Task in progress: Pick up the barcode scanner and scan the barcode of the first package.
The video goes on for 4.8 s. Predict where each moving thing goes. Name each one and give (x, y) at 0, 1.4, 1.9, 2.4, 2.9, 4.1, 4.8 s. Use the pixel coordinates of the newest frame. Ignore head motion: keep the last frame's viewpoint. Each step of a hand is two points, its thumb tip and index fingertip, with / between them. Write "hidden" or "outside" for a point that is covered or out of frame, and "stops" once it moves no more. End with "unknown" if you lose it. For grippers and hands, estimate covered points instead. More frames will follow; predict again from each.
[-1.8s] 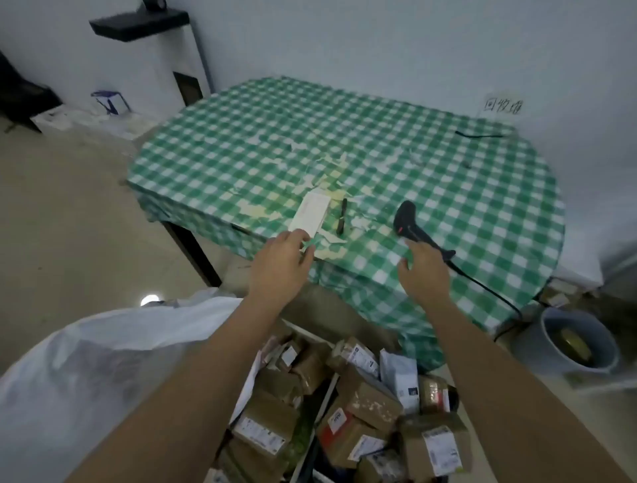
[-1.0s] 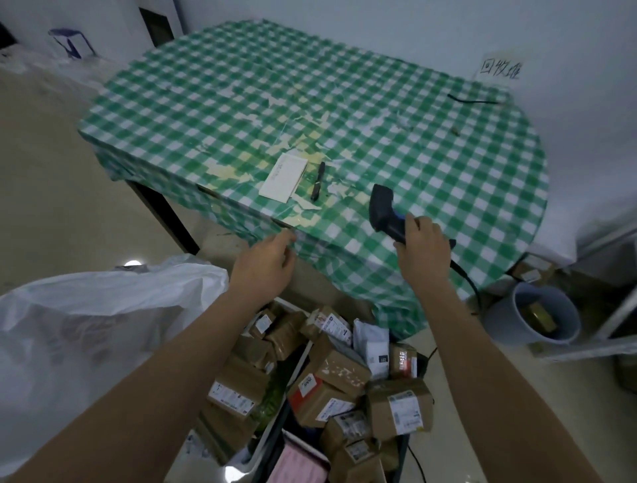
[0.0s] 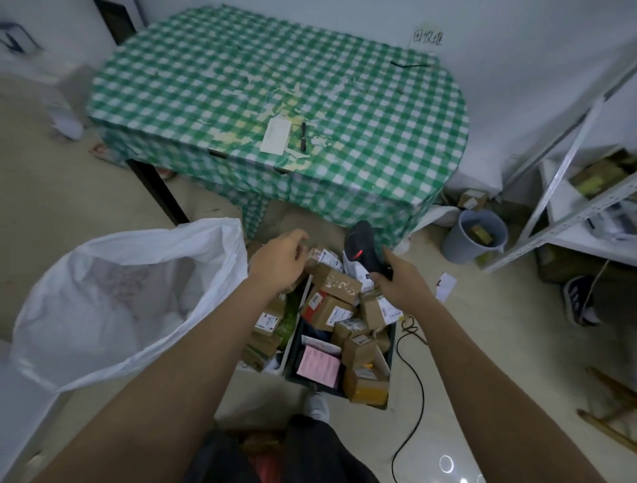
black handheld barcode scanner: (364, 250) (270, 283) (282, 295) (289, 304) (275, 321) (254, 320) (244, 345)
cardboard box marked 4-3: (269, 317) (265, 320) (267, 320) (266, 319) (250, 333) (223, 297) (221, 303)
left hand: (304, 244)/(307, 236) (259, 310)/(262, 299) (272, 320)/(269, 308) (262, 312)/(260, 306) (237, 338)/(235, 319) (218, 308)/(198, 285) (214, 315)/(194, 291)
right hand: (370, 272)/(380, 244) (271, 291)/(275, 295) (283, 301)/(286, 303) (286, 310)/(291, 309) (267, 322)/(271, 324) (252, 325)/(257, 327) (246, 349)/(253, 358)

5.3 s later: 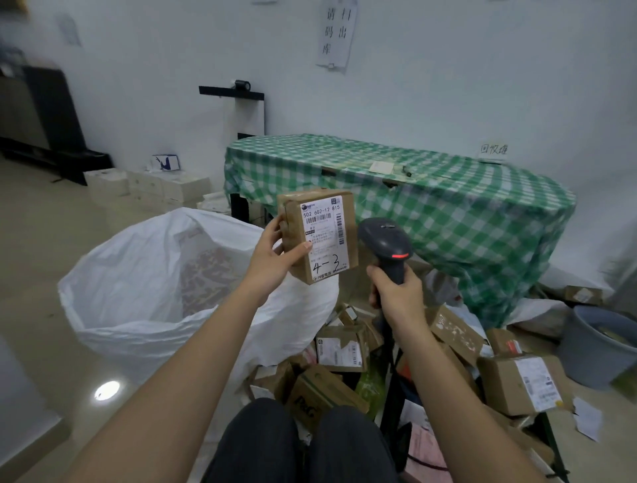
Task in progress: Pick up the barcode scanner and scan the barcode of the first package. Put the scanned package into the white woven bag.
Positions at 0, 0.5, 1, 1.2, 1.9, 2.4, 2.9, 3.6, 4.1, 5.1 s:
black handheld barcode scanner: (387, 247) (326, 231) (383, 288) (391, 322) (376, 363) (376, 365) (373, 377) (371, 349) (381, 343) (400, 324)
cardboard box marked 4-3: (318, 235) (201, 259) hidden hidden hidden hidden hidden hidden hidden hidden
P&G cardboard box marked 3-2: (324, 397) (324, 397) (324, 397) (324, 397) (331, 389) (338, 393) (335, 401) (328, 391) (333, 386) (358, 333)
left hand: (308, 244)/(284, 214) (224, 267)/(204, 223) (331, 299)/(332, 286) (339, 356)/(334, 340) (332, 365)/(314, 347) (328, 383)/(322, 361) (326, 378)/(327, 355) (339, 396)/(341, 359) (351, 389)/(347, 359) (352, 336)/(332, 313)
right hand: (370, 269)/(376, 273) (316, 249)/(321, 248) (373, 303)/(379, 300) (387, 340)/(393, 338) (360, 377)/(377, 371) (365, 387)/(379, 375) (355, 399)/(377, 384) (353, 379)/(367, 359) (365, 364)/(377, 354) (390, 342)/(395, 345)

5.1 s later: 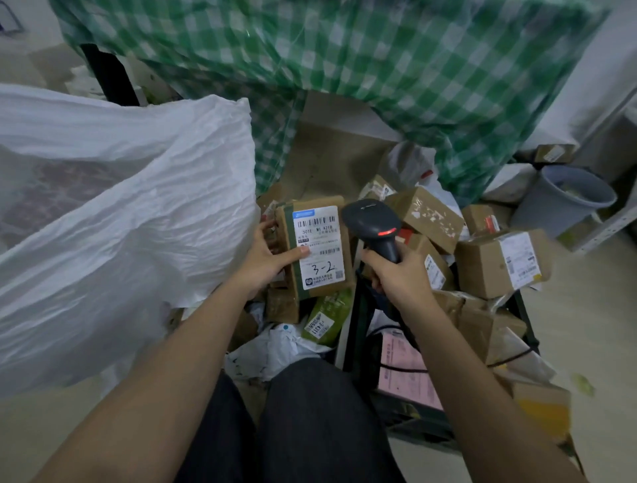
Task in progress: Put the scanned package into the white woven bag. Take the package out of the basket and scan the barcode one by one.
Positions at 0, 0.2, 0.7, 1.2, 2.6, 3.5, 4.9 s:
black handheld barcode scanner: (374, 227) (368, 258) (361, 264) (400, 231) (347, 219) (352, 233) (351, 239)
left hand: (307, 250)/(276, 222) (309, 254)/(275, 226) (310, 255)/(274, 226) (314, 250)/(276, 214) (283, 256)/(281, 236) (304, 267)/(304, 234) (300, 262)/(311, 227)
right hand: (361, 254)/(369, 259) (356, 282)/(368, 293) (352, 293)/(368, 305) (380, 251)/(387, 255) (336, 241)/(345, 245) (343, 245)/(349, 250) (341, 252)/(347, 255)

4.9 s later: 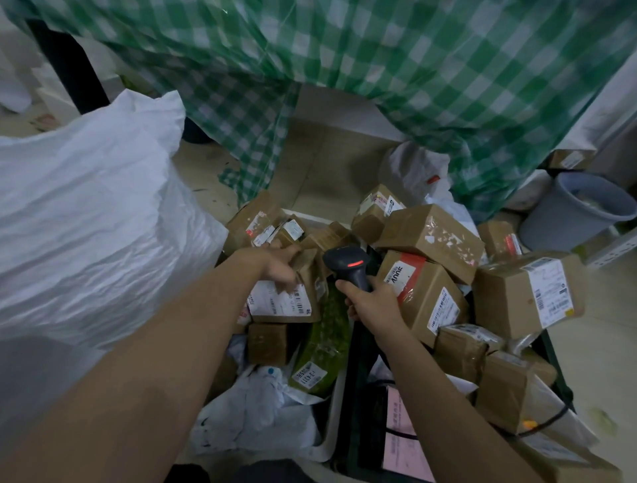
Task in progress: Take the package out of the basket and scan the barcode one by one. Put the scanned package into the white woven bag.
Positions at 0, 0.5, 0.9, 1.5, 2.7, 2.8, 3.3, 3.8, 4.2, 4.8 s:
black handheld barcode scanner: (349, 266) (359, 266) (396, 237) (380, 217) (375, 305) (388, 293) (233, 163) outside (49, 70) (95, 95)
cardboard box with torn white label: (287, 288) (290, 291) (317, 265) (288, 262) (285, 259) (288, 262) outside outside outside hidden
large white woven bag: (95, 239) (95, 239) (95, 239) (95, 239) (95, 239) (95, 239) (95, 239) (95, 239) outside outside
left hand: (287, 290)/(302, 245) (281, 298)/(301, 256) (322, 257)/(293, 213) (268, 264)/(238, 229) (266, 263)/(231, 232) (269, 265)/(230, 228) outside outside outside outside
right hand: (337, 282)/(345, 285) (346, 282)/(353, 288) (377, 252)/(382, 256) (355, 244)/(368, 250) (359, 337)/(368, 337) (364, 322)/(375, 319) (192, 216)/(205, 215) outside (50, 99)/(76, 98) (58, 117)/(119, 131)

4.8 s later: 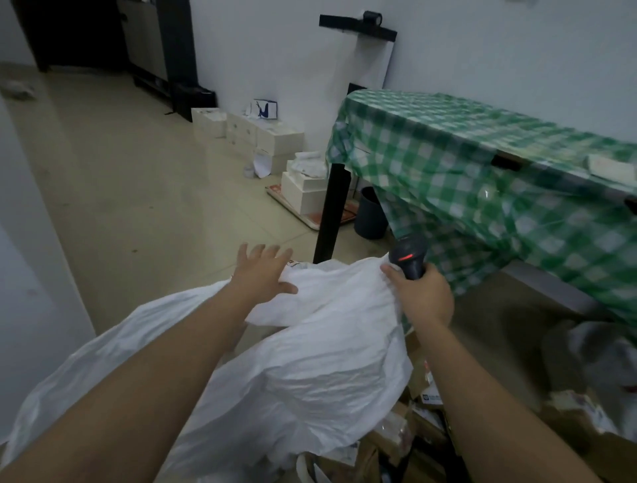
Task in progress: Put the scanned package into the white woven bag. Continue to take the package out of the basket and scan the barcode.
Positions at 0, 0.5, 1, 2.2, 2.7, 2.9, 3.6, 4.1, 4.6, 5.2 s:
black handheld barcode scanner: (409, 256) (416, 251) (428, 240) (505, 230) (497, 49) (495, 113) (525, 254) (576, 290) outside outside
large white woven bag: (254, 368) (265, 345) (273, 327) (303, 307) (301, 235) (310, 256) (307, 318) (310, 331) (249, 336) (244, 316)
left hand: (294, 285)/(288, 251) (282, 213)/(275, 224) (248, 178)/(251, 198) (258, 136)/(262, 163) outside/(185, 16) (197, 34)/(204, 69) (272, 228)/(256, 153) (266, 237)/(248, 163) (512, 428)/(512, 392) (429, 475)/(427, 413)
right hand: (384, 264)/(406, 277) (379, 267)/(414, 269) (400, 267)/(417, 254) (460, 265)/(490, 251) (458, 93)/(483, 65) (471, 158)/(484, 139) (483, 292)/(512, 270) (520, 313)/(554, 302) outside outside

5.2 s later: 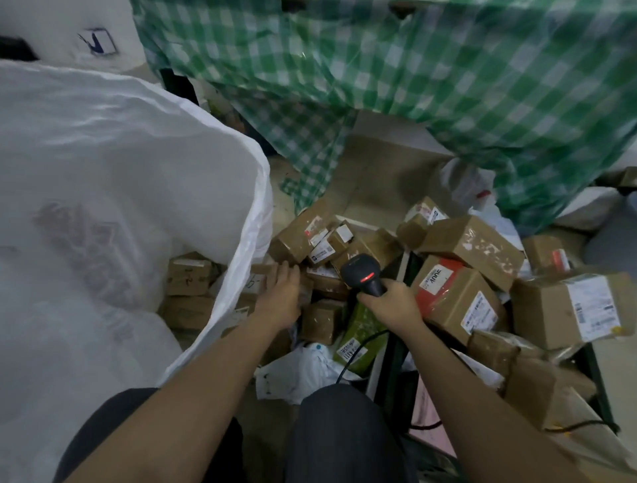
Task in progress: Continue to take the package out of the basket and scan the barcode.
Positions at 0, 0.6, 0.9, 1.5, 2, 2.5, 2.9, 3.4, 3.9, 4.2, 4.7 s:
black handheld barcode scanner: (363, 275) (363, 266) (402, 240) (465, 233) (463, 234) (451, 203) (449, 209) (447, 240) (449, 250) (462, 248) (471, 196)
cardboard box with red-printed tape and blue-dotted label: (286, 289) (287, 285) (326, 260) (372, 266) (377, 238) (379, 254) (376, 247) (378, 229) (383, 232) (390, 234) (294, 259)
left hand: (302, 304)/(295, 264) (287, 304)/(295, 257) (333, 278)/(308, 227) (348, 223)/(332, 217) (376, 261)/(324, 184) (364, 235)/(345, 194) (368, 251)/(327, 192) (375, 235)/(335, 174) (379, 236)/(342, 170) (385, 240)/(345, 166) (257, 274)/(187, 147)
right hand: (361, 299)/(370, 306) (357, 284)/(366, 291) (387, 255)/(390, 263) (433, 247)/(446, 241) (421, 242)/(434, 248) (414, 232)/(431, 223) (412, 228)/(425, 227) (433, 269)/(442, 291) (437, 285)/(445, 306) (442, 279)/(454, 299) (430, 224)/(438, 243)

